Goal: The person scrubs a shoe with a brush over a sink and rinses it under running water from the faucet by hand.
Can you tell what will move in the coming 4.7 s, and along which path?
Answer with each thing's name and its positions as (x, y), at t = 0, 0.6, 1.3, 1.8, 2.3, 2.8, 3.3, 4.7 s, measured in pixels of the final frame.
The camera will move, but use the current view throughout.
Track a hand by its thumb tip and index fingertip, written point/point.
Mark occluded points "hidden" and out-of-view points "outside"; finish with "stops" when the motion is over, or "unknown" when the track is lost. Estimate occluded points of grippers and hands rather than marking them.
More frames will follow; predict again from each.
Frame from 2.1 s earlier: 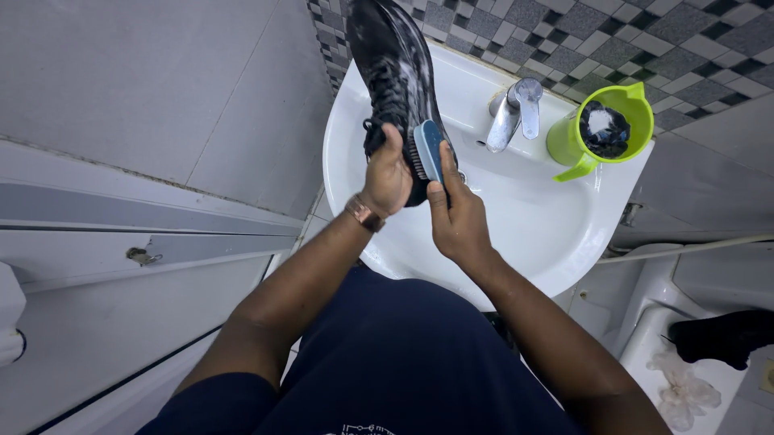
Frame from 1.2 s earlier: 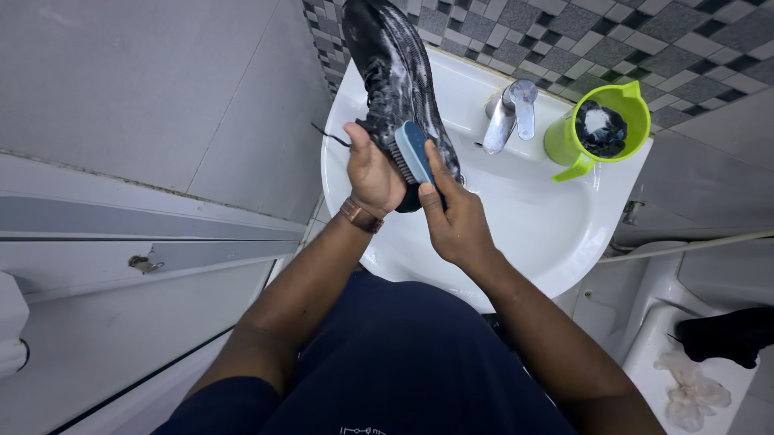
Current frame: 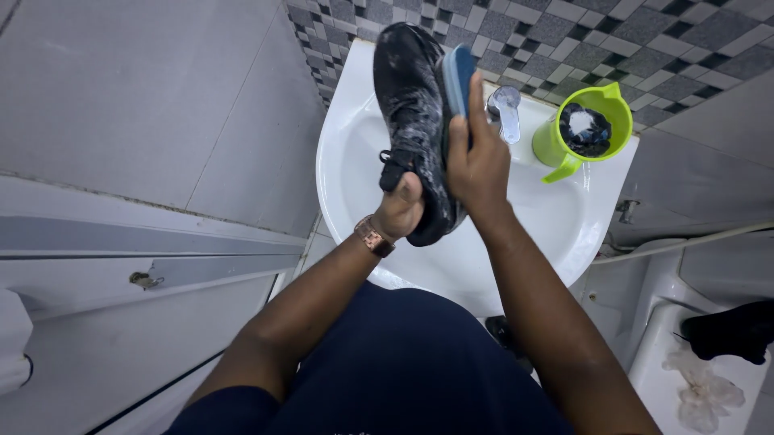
black lace-up sneaker: (415, 124) (404, 104) (416, 123) (403, 109) (422, 136) (408, 152) (404, 188) (416, 191)
blue scrub brush: (458, 87) (459, 116) (473, 85) (469, 118) (500, 77) (498, 114) (460, 199) (463, 195)
left hand: (407, 177)/(432, 137) (380, 171)/(418, 127) (441, 187)/(440, 190) (427, 185)/(427, 188) (425, 213)/(422, 214) (424, 210)/(424, 204) (421, 212)/(427, 192) (419, 196)/(411, 203)
right hand: (459, 117)/(481, 75) (463, 147)/(477, 103) (470, 128)/(491, 79) (470, 151)/(488, 108) (494, 120)/(520, 72) (498, 146)/(518, 112) (465, 213)/(472, 195) (465, 210)/(472, 183)

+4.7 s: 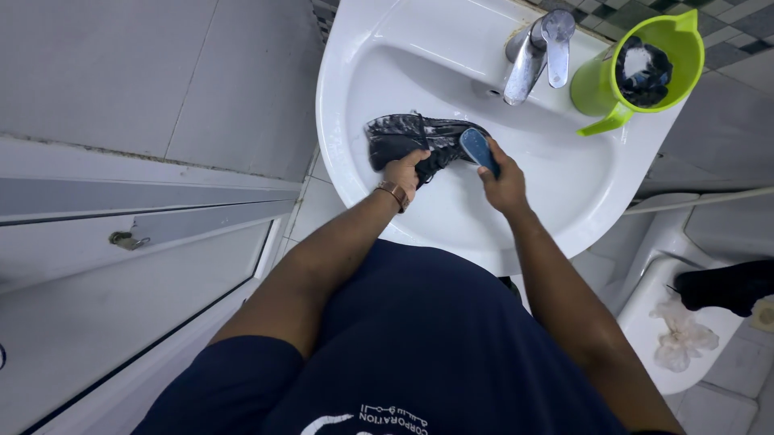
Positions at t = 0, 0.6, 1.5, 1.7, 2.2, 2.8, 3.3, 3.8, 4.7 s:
black lace-up sneaker: (423, 143) (446, 159) (420, 162) (405, 166) (404, 164) (424, 169) (424, 168) (457, 161) (467, 153)
blue scrub brush: (479, 151) (481, 135) (457, 151) (431, 156) (428, 179) (418, 178) (507, 182) (657, 94) (641, 76)
left hand: (427, 149)/(417, 156) (463, 190)/(470, 171) (419, 156)/(434, 157) (401, 163)/(428, 162) (377, 160)/(407, 165) (382, 167)/(408, 167) (382, 158)/(414, 166) (417, 144)/(442, 158) (428, 143)/(431, 136)
right hand: (480, 169)/(491, 138) (483, 158)/(486, 135) (474, 149)/(464, 159) (437, 157)/(440, 163) (425, 181)/(438, 182) (418, 178)/(433, 183) (512, 192)/(518, 181) (674, 120)/(677, 107) (652, 97)/(663, 89)

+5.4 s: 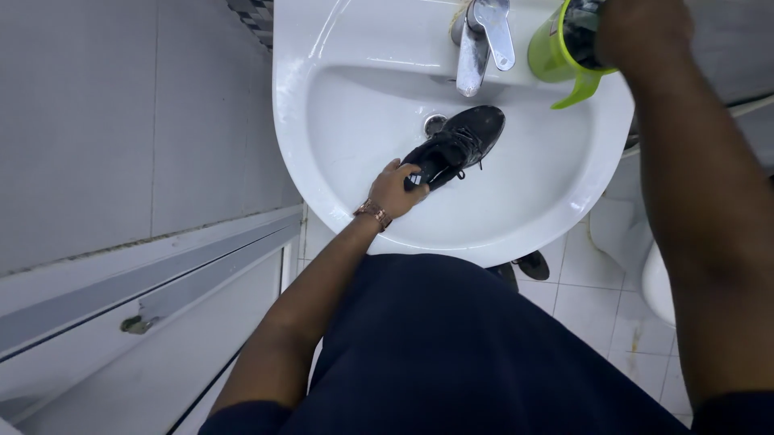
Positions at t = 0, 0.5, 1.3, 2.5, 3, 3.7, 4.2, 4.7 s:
black lace-up sneaker: (452, 146) (443, 148) (444, 152) (479, 156) (482, 143) (480, 154) (481, 155) (458, 157)
blue scrub brush: (513, 119) (465, 182) (452, 191) (450, 204) (442, 189) (455, 198) (480, 196) (473, 180)
left hand: (425, 189)/(418, 169) (409, 196)/(412, 190) (418, 202)/(418, 202) (427, 202)/(432, 155) (431, 198)/(426, 148) (424, 197)/(430, 174) (446, 172)/(436, 178) (451, 170)/(451, 159)
right hand: (612, 36)/(621, 11) (495, 195)/(487, 192) (468, 206)/(457, 182) (436, 212)/(431, 189) (437, 193)/(436, 171) (456, 208)/(457, 183) (480, 183)/(475, 190) (485, 191)/(497, 186)

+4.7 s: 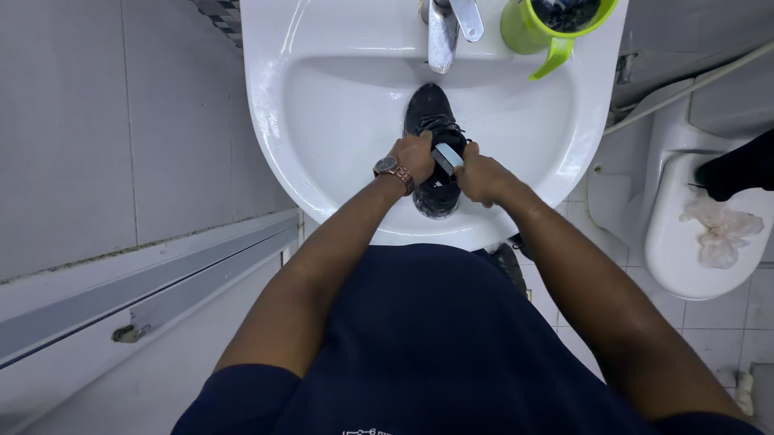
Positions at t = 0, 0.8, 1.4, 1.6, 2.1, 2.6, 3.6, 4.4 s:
black lace-up sneaker: (433, 139) (413, 129) (413, 126) (400, 123) (411, 137) (417, 142) (397, 133) (401, 130)
blue scrub brush: (449, 160) (429, 167) (432, 164) (421, 168) (424, 170) (433, 165) (487, 178) (457, 132)
left hand: (428, 152)/(427, 141) (409, 168)/(412, 165) (400, 162)/(404, 161) (414, 156)/(412, 156) (420, 164)/(419, 169) (422, 173)/(423, 167) (398, 148)/(370, 119) (402, 119)/(394, 132)
right hand: (460, 169)/(474, 164) (446, 182)/(446, 163) (441, 174)/(447, 161) (433, 177)/(436, 163) (432, 181)/(434, 164) (430, 187)/(448, 160) (506, 194)/(502, 171) (483, 52)/(456, 83)

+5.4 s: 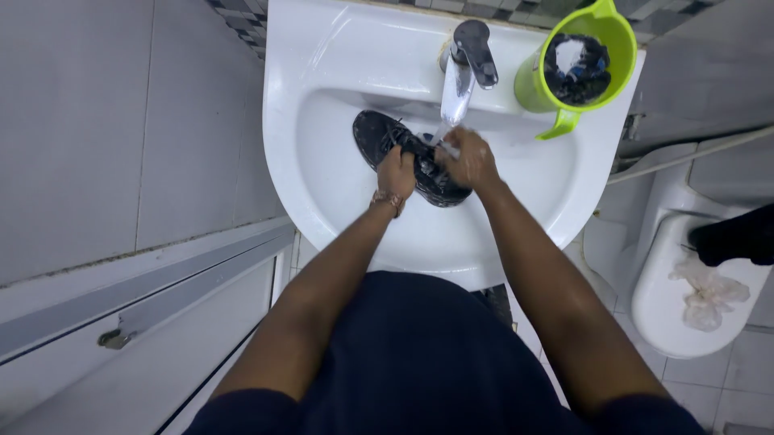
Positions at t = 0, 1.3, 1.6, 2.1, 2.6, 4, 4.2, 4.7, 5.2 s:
black lace-up sneaker: (411, 157) (456, 164) (459, 167) (430, 145) (429, 155) (446, 139) (448, 136) (469, 150) (456, 162)
left hand: (412, 151)/(406, 151) (464, 143)/(453, 129) (402, 125)/(402, 136) (386, 148)/(374, 132) (387, 155)/(377, 134) (434, 128)/(441, 131) (439, 113)/(441, 125) (422, 112)/(380, 128) (434, 107)/(417, 114)
right hand: (447, 144)/(448, 143) (510, 158)/(505, 148) (516, 167)/(515, 154) (473, 160)/(480, 159) (450, 136)/(444, 150) (437, 182)/(439, 158) (439, 172)/(446, 168) (475, 155)/(473, 151) (497, 166)/(481, 164)

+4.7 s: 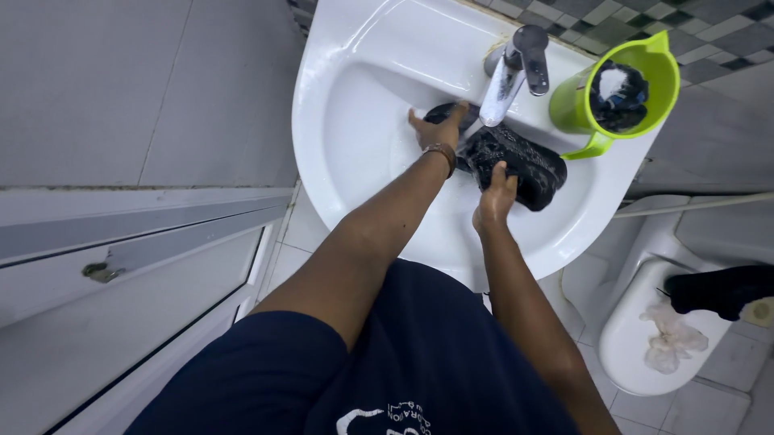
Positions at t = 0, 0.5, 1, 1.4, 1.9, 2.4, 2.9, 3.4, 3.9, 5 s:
black lace-up sneaker: (498, 155) (483, 164) (492, 165) (490, 164) (468, 144) (436, 151) (416, 154) (417, 167) (424, 154) (406, 150)
left hand: (465, 105)/(414, 112) (475, 104)/(454, 107) (472, 126)/(471, 113) (471, 109)/(464, 103) (424, 119)/(412, 116) (387, 162)/(369, 143) (378, 197)/(369, 117) (349, 178)/(393, 139) (361, 115)/(380, 111) (362, 188)/(361, 120)
right hand: (503, 162)/(500, 158) (524, 176)/(507, 171) (526, 176)/(520, 170) (529, 168)/(519, 163) (486, 162)/(483, 154) (479, 150)/(464, 142) (486, 136)/(455, 127) (471, 136)/(447, 143) (488, 148)/(490, 157) (472, 144)/(474, 136)

